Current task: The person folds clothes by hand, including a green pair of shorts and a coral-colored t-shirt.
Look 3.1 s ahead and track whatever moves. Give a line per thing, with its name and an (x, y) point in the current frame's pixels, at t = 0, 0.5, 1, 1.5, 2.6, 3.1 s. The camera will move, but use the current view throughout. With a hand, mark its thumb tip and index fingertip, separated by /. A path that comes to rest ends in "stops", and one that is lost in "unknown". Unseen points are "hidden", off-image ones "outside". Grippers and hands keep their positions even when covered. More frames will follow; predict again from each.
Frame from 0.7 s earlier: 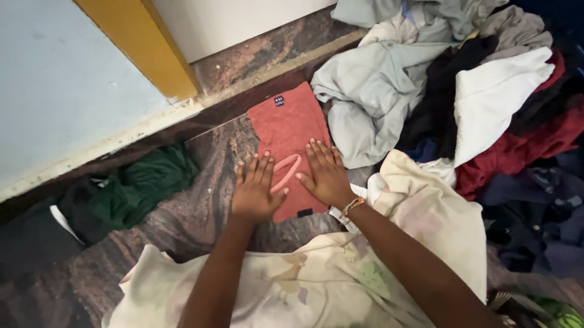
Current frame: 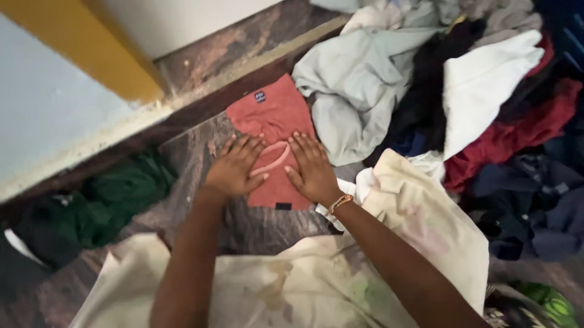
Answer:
coral t-shirt: (274, 141) (275, 137) (278, 128) (289, 136) (270, 139) (270, 148)
left hand: (268, 178)/(265, 142) (268, 171)/(262, 137) (273, 160)/(269, 128) (274, 165)/(274, 138) (262, 202)/(266, 173) (262, 186)/(252, 163)
right hand: (287, 169)/(292, 140) (288, 160)/(290, 132) (290, 163)/(292, 141) (282, 203)/(297, 161) (287, 197)/(273, 173) (295, 184)/(285, 156)

